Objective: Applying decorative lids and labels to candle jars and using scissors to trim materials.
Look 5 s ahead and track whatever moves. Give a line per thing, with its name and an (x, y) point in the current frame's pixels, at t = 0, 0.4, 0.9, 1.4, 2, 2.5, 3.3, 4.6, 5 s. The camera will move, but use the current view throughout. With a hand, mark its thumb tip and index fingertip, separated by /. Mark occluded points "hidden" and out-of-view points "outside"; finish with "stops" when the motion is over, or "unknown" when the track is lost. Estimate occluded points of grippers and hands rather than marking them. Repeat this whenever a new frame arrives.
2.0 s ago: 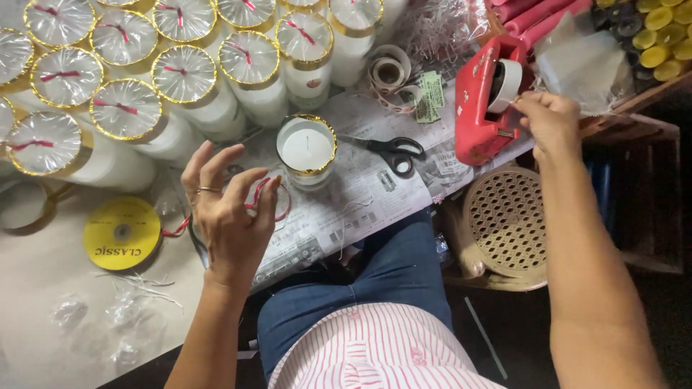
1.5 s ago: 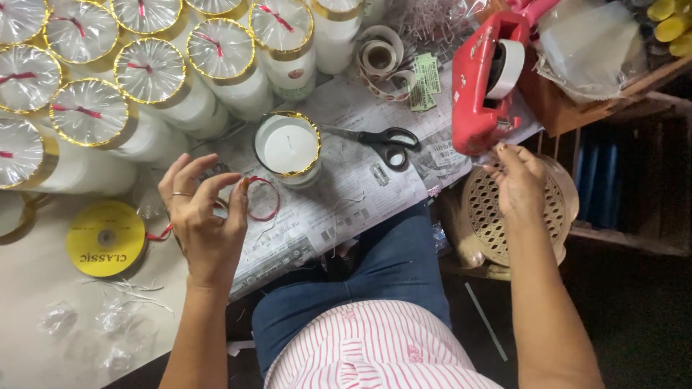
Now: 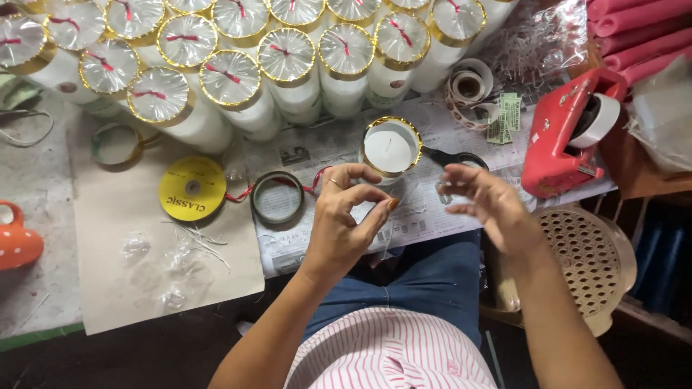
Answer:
strip of clear tape: (409, 201) (409, 196) (399, 182) (391, 173) (392, 170) (394, 171) hidden hidden hidden
strip of clear tape: hidden hidden hidden hidden hidden hidden (587, 151) (495, 199) (421, 191)
left hand: (393, 202)/(388, 205) (391, 200)/(387, 203) (372, 182)/(367, 181) (371, 167)/(367, 166) (361, 161)/(359, 160) (387, 167)/(386, 173) (434, 171)/(407, 153) (401, 187)/(368, 119) (372, 194)/(368, 180)
right hand: (476, 190)/(447, 169) (428, 196)/(425, 190) (423, 177)/(427, 176) (413, 167)/(421, 162) (422, 164)/(424, 164) (398, 171)/(398, 171) (598, 151)/(592, 155) (509, 205)/(502, 206) (439, 186)/(435, 206)

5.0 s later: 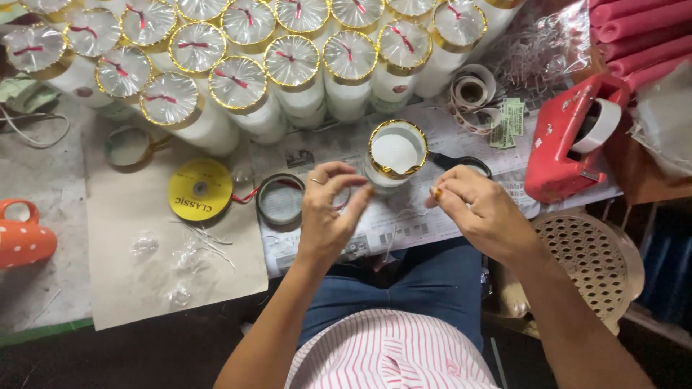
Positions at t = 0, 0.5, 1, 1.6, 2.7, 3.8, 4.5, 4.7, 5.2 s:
clear plastic sleeve: hidden hidden hidden hidden hidden hidden hidden (686, 108) (666, 111)
strip of clear tape: (419, 194) (423, 204) (415, 202) (400, 185) (396, 171) hidden hidden hidden hidden
left hand: (372, 197)/(368, 183) (403, 206)/(398, 212) (395, 203)/(391, 207) (372, 182)/(369, 181) (379, 176)/(384, 172) (381, 170)/(373, 179) (327, 199)/(322, 172) (307, 223)/(307, 205) (311, 221)/(313, 206)
right hand: (437, 189)/(433, 209) (470, 190)/(448, 175) (436, 204)/(433, 196) (427, 181)/(430, 180) (408, 178)/(407, 173) (425, 149)/(422, 161) outside (658, 128)/(678, 130) (668, 120)/(681, 122)

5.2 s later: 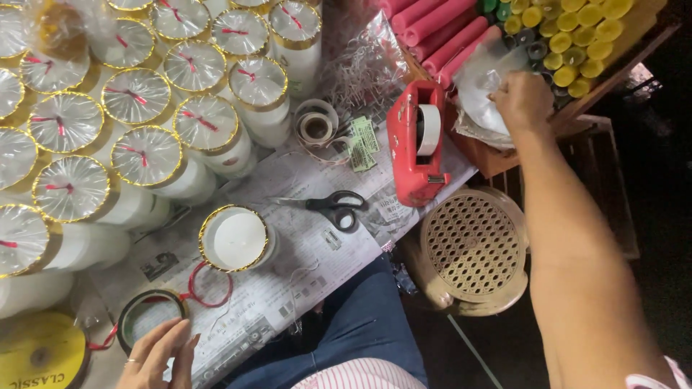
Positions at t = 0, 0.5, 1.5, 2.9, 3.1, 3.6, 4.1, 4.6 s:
clear plastic sleeve: (487, 89) (525, 76) (337, 299) (257, 349) (269, 371) (223, 365) (284, 348) (241, 347)
left hand: (193, 338)/(186, 323) (192, 342)/(186, 329) (255, 338)/(247, 327) (238, 376)/(234, 376) outside (227, 326)/(197, 351) outside (204, 366)/(190, 360)
right hand: (491, 96)/(501, 95) (551, 50)/(550, 58) (409, 238)/(415, 241) (281, 341)/(290, 345) (271, 334)/(280, 334) outside (277, 311)/(291, 300) (286, 344)/(294, 336)

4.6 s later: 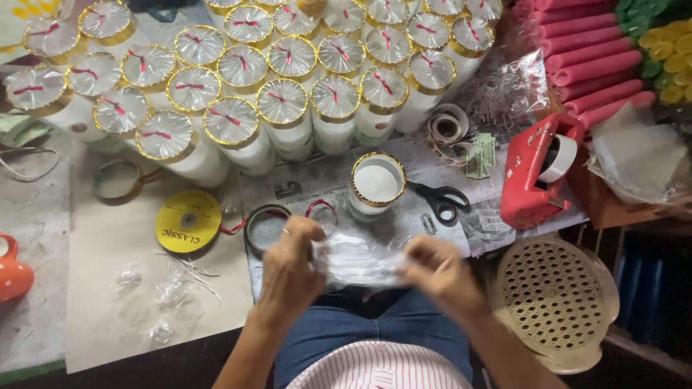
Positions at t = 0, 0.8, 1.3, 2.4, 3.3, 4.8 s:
white candle jar with gold rim: (375, 185) (400, 195) (459, 181) (370, 183) (374, 179) (397, 188)
clear plastic sleeve: (359, 259) (323, 196) (387, 208) (353, 219) (370, 212) (413, 161)
left hand: (322, 264)/(326, 248) (278, 224)/(299, 177) (356, 211)/(370, 184) (330, 227)/(337, 204) (340, 199)/(340, 188) (409, 207)/(392, 188)
right hand: (392, 274)/(403, 269) (397, 212)/(409, 166) (491, 201)/(525, 170) (343, 200)/(362, 144) (399, 179)/(395, 182) unknown

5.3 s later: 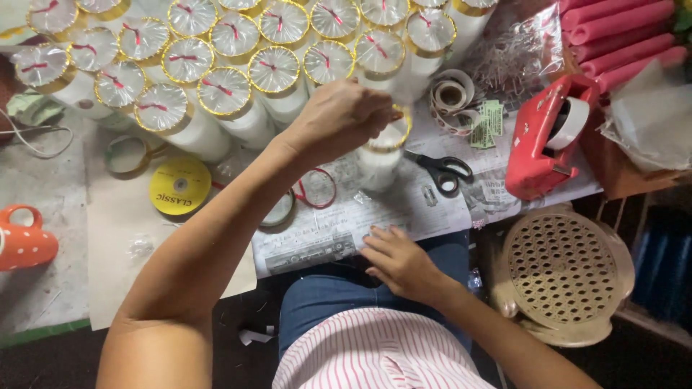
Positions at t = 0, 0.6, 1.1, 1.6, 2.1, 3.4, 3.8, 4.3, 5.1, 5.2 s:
white candle jar with gold rim: (384, 146) (373, 165) (374, 174) (373, 175) (371, 173) (378, 174) (377, 176) (380, 178) (372, 168) (372, 167)
clear plastic sleeve: (383, 140) (373, 152) (353, 176) (356, 177) (359, 174) (366, 175) (365, 177) (369, 181) (362, 171) (362, 170)
strip of clear tape: hidden hidden hidden hidden hidden hidden hidden hidden (562, 178) (551, 196)
left hand: (392, 116)/(384, 127) (364, 69)/(372, 108) (281, 149)/(291, 162) (280, 175)/(274, 184) (336, 183)/(321, 147) (348, 176)/(340, 176) (342, 168)/(350, 166) (353, 208)/(358, 167) (347, 192)/(349, 156) (346, 192)/(349, 156)
right hand: (369, 264)/(364, 246) (424, 185)/(424, 173) (445, 166)/(438, 168) (443, 163)/(440, 160) (441, 143)/(437, 143) (414, 167)/(415, 165) (420, 161)/(423, 163) (540, 157)/(537, 157) (572, 181)/(571, 180) (558, 190)/(557, 193)

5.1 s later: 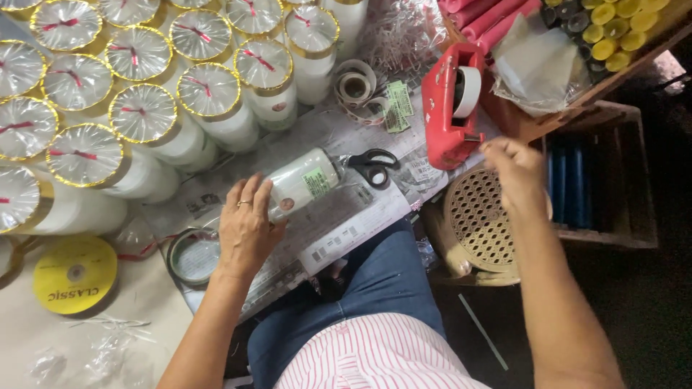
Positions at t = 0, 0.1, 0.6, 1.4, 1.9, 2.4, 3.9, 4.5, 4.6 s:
white candle jar with gold rim: (297, 185) (297, 184) (296, 185) (295, 183) (300, 184) (299, 185) (282, 194) (320, 159) (313, 154)
clear plastic sleeve: (288, 191) (287, 190) (287, 192) (286, 190) (289, 191) (289, 191) (275, 199) (320, 159) (313, 154)
strip of clear tape: (476, 145) (471, 163) (328, 164) hidden hidden hidden hidden hidden hidden
strip of clear tape: hidden hidden hidden hidden (472, 121) (471, 160) hidden hidden hidden
left hand: (280, 216)/(269, 181) (279, 217)/(268, 181) (280, 221)/(267, 183) (278, 220)/(269, 183) (280, 223)/(269, 184) (281, 222)/(269, 184) (283, 215)/(248, 171) (328, 160)/(302, 131) (316, 171)/(289, 128)
right hand: (484, 146)/(483, 144) (475, 156)/(475, 158) (332, 165)/(330, 157) (336, 123)/(336, 115) (479, 124)/(480, 127) (476, 157)/(477, 159) (267, 156)/(264, 150) (306, 186)/(316, 177) (298, 190)/(314, 158)

